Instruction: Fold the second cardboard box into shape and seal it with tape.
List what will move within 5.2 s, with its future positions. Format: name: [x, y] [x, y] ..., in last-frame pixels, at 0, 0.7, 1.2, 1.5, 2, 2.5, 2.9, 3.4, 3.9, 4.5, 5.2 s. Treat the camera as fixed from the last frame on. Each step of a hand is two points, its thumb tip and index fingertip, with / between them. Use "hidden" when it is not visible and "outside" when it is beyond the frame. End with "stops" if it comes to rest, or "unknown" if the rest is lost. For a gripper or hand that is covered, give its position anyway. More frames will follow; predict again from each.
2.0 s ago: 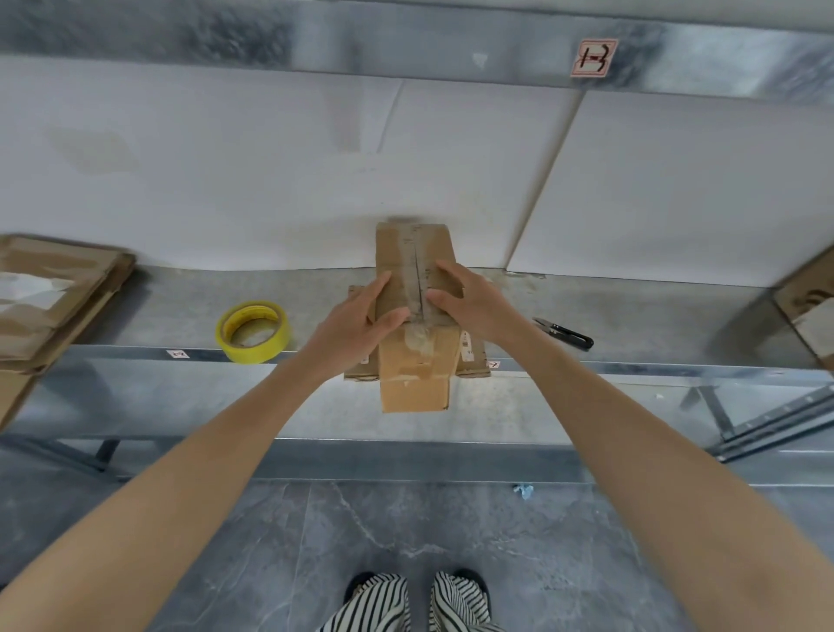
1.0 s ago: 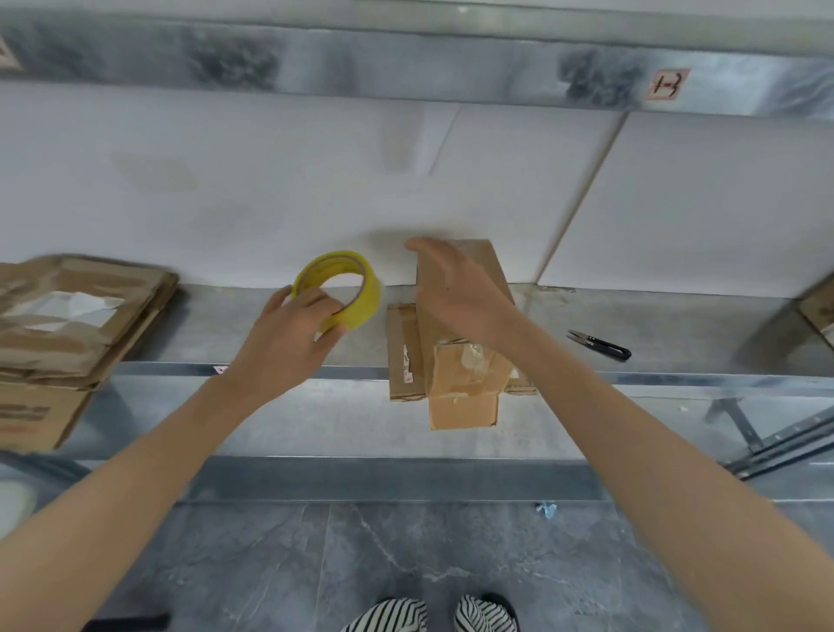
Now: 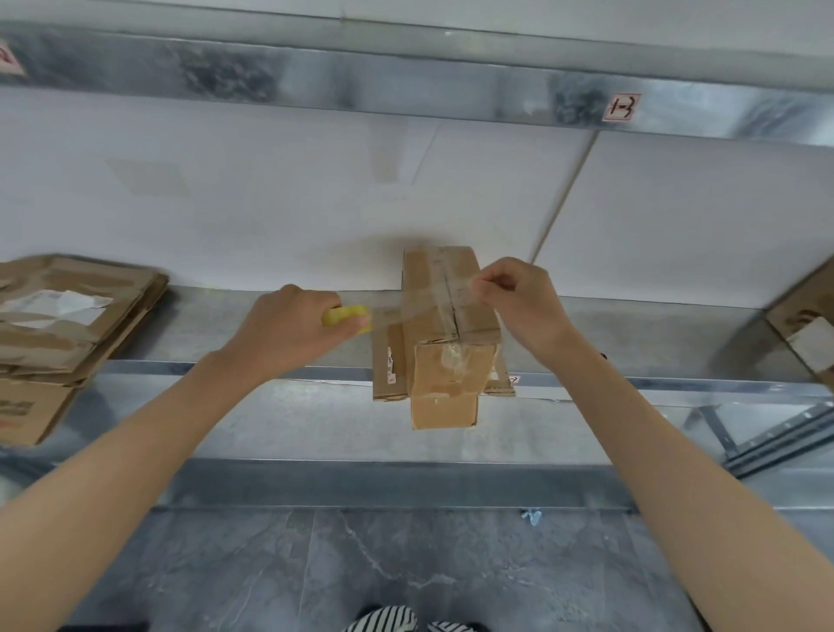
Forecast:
plain brown cardboard box: [446, 332] [446, 332] [446, 332] [451, 332] [477, 329] [502, 322] [500, 317] [501, 319] [501, 319] [501, 319] [491, 324]
yellow tape roll: [341, 317] [374, 344] [390, 350] [391, 353] [424, 359] [495, 357] [501, 381] [488, 386] [486, 396] [487, 394] [459, 368]
black thread snips: [579, 350] [579, 350] [579, 350] [579, 350] [574, 351] [574, 290] [549, 308] [577, 335] [547, 393] [544, 394] [566, 305]
left hand: [364, 313]/[323, 332] [397, 325]/[352, 348] [410, 334]/[375, 354] [410, 338]/[383, 359] [440, 342]/[414, 369] [505, 340]/[477, 366] [511, 369]/[511, 364] [511, 367]/[522, 374] [509, 371]/[518, 379] [510, 374]/[518, 382] [477, 366]/[475, 382]
right hand: [472, 286]/[471, 285] [547, 326]/[551, 325] [507, 335]/[508, 338] [495, 343]/[491, 342] [571, 356]/[578, 351] [570, 289]/[564, 294] [520, 327]/[538, 298] [562, 329]/[571, 329] [547, 381]/[538, 410] [541, 385]/[544, 414] [530, 313]/[561, 320]

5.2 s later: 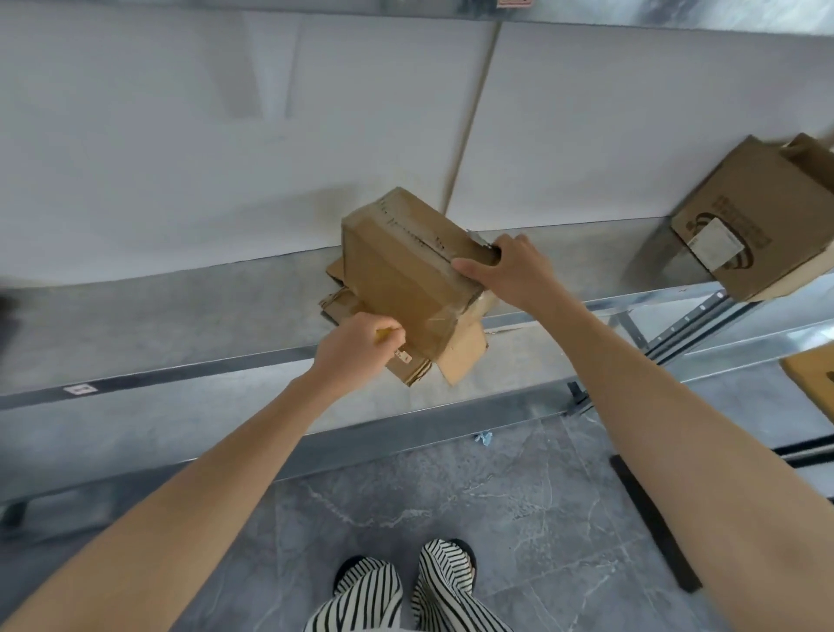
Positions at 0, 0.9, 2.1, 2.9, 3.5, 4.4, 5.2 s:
plain brown cardboard box: [410, 280] [362, 298] [387, 290] [383, 290] [384, 291] [375, 283] [337, 293]
yellow tape roll: [380, 337] [203, 325] stops
black thread snips: [487, 245] [423, 261] [475, 270] [471, 292] stops
left hand: [402, 329]/[403, 346] [248, 339]/[236, 303] [365, 280]/[346, 270] [366, 278]/[336, 251] [372, 296]/[335, 253] [418, 325]/[353, 248] [293, 323]/[257, 290]
right hand: [451, 261]/[485, 262] [383, 268]/[410, 281] [476, 272]/[477, 283] [405, 267]/[392, 247] [400, 305]/[389, 251] [415, 265]/[416, 237] [398, 292]/[406, 267]

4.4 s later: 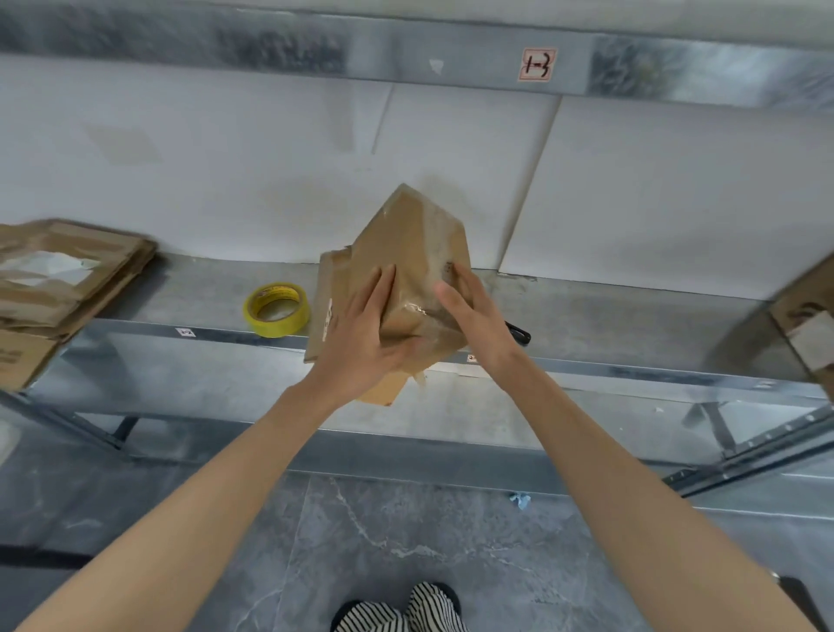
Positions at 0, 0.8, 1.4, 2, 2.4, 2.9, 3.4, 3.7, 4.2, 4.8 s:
plain brown cardboard box: [397, 289] [371, 294] [395, 271] [387, 272] [389, 297] [408, 284] [584, 284] [716, 310] outside outside
left hand: [428, 335]/[389, 259] [329, 309]/[312, 279] [366, 285]/[358, 230] [441, 328]/[456, 293] [341, 305]/[336, 271] [345, 296]/[343, 266] [465, 286]/[468, 261] [600, 307]/[602, 280] outside outside
right hand: [431, 280]/[448, 261] [420, 304]/[440, 288] [432, 308]/[428, 288] [438, 287]/[448, 250] [472, 329]/[478, 265] [508, 309]/[493, 257] [702, 340]/[697, 280] outside outside outside

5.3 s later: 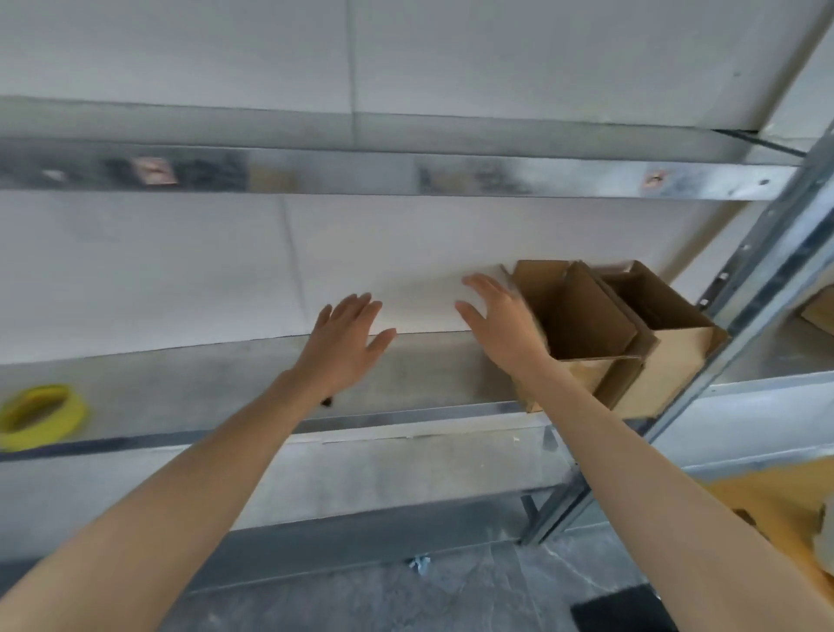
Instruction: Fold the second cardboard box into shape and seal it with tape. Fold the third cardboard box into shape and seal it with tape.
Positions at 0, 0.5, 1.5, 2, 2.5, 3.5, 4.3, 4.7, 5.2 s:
cardboard box with white shipping label: outside outside outside outside outside [122, 345] [109, 349] [113, 360] [134, 384]
left hand: [392, 325]/[380, 296] outside outside outside outside [76, 335]/[59, 298] [52, 336]/[50, 306] [58, 346]/[72, 335] [75, 357]/[102, 342]
right hand: [459, 300]/[462, 276] [10, 371]/[41, 335] outside outside outside [165, 339]/[201, 316] [153, 334]/[169, 322] [174, 333]/[190, 317] [182, 345]/[180, 338]

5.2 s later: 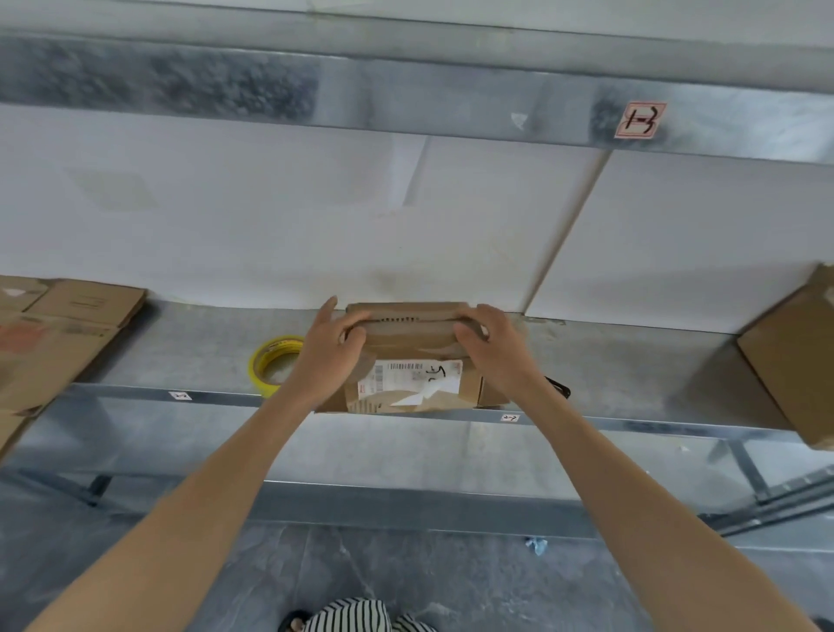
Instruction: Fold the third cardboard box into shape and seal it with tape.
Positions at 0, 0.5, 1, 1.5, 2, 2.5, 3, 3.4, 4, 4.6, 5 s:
yellow tape roll: [279, 365] [279, 365] [283, 363] [284, 360] [389, 310] [391, 313] [393, 309] [349, 298] [380, 302] [403, 306] [404, 302]
left hand: [358, 322]/[372, 306] [358, 329]/[371, 312] [300, 362]/[309, 350] [279, 366]/[283, 368] [388, 291]/[383, 308] [399, 294]/[356, 323] [387, 291]/[362, 317] [376, 272]/[329, 292] [402, 265]/[372, 292] [416, 276]/[382, 300] [421, 272]/[384, 292]
right hand: [459, 322]/[449, 313] [451, 333]/[452, 317] [395, 338]/[396, 311] [402, 338]/[399, 305] [412, 310]/[400, 310] [425, 316]/[418, 321] [437, 305]/[435, 315] [451, 300]/[449, 305] [480, 289]/[486, 303] [483, 323]/[482, 331] [479, 355]/[475, 352]

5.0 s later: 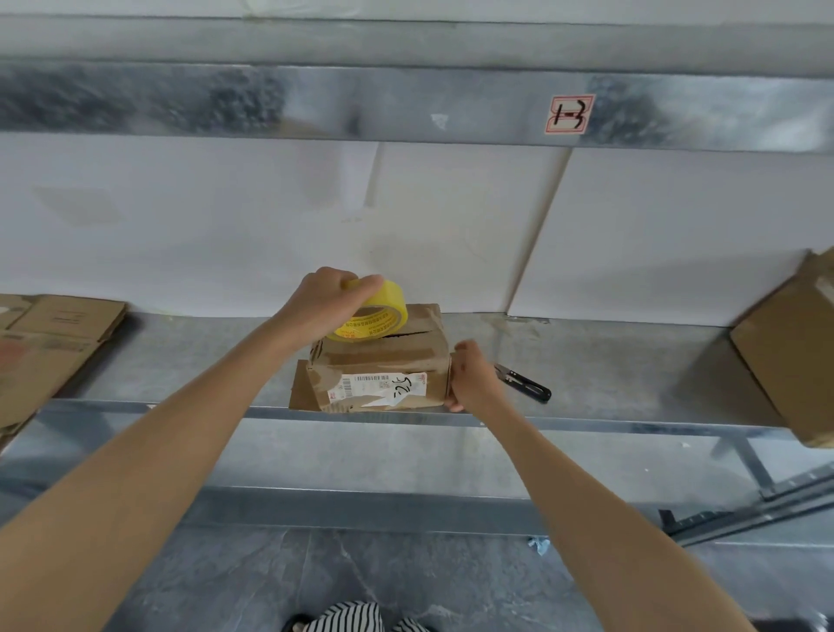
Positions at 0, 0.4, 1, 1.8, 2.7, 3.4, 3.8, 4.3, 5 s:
yellow tape roll: [369, 309] [366, 307] [267, 334] [297, 377] [306, 431] [407, 476] [431, 460] stops
black thread snips: [523, 383] [523, 383] [523, 383] [523, 383] [523, 383] [512, 378] [506, 375] [493, 347] [456, 403]
cardboard box with white shipping label: [382, 360] [379, 362] [374, 357] [369, 350] [365, 366] [406, 376] [421, 361] stops
left hand: [381, 278]/[344, 300] [364, 269]/[358, 289] [300, 284]/[264, 314] [304, 328]/[305, 340] [328, 394]/[340, 390] [416, 419]/[417, 427] [432, 414]/[442, 417] [422, 418]/[434, 416] [426, 419]/[437, 418]
right hand: [455, 359]/[452, 355] [368, 341]/[394, 289] [362, 351]/[396, 295] [326, 371]/[375, 360] [354, 387]/[379, 352] [424, 401]/[412, 339] [504, 389]/[511, 355] [499, 357]/[500, 363] [454, 410]/[454, 418]

